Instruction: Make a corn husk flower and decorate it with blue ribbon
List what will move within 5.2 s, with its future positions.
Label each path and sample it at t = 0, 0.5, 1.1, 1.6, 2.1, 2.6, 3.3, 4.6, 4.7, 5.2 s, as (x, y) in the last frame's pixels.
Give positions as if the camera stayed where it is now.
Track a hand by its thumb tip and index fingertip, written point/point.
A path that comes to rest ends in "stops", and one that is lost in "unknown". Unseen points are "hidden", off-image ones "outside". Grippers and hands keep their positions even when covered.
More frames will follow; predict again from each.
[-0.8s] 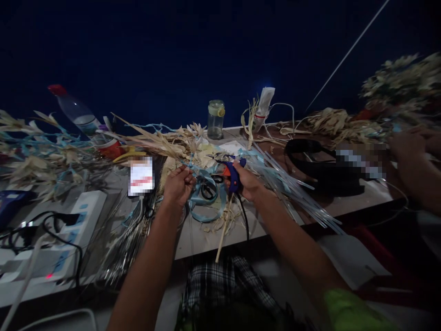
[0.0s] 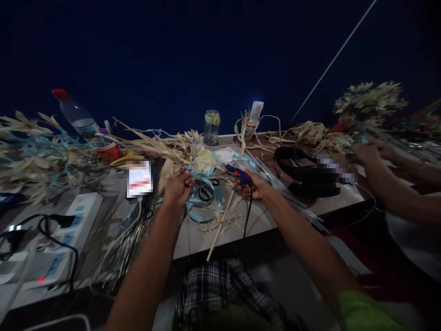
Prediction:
blue hot glue gun: (242, 177) (235, 182) (238, 179) stops
corn husk flower with blue ribbon-wrapped stem: (200, 167) (200, 166) (198, 164) (200, 163) (200, 162) (207, 156) (200, 158) (201, 165) (202, 165) (197, 163)
left hand: (192, 173)/(187, 172) (193, 172)/(188, 172) (195, 171)/(190, 172) (194, 168)/(191, 170) (197, 174)/(199, 167) (208, 181)/(207, 163) (197, 170)/(193, 168) (196, 176)/(202, 175) (196, 176)/(204, 177) (199, 172)/(200, 174)
right hand: (245, 169)/(236, 183) (227, 169)/(226, 179) (197, 169)/(200, 173) (196, 169)/(194, 170) (198, 169)/(195, 171) (207, 161)/(206, 164) (197, 172)/(196, 173) (198, 183)/(195, 179) (199, 183)/(195, 180) (197, 180)/(196, 179)

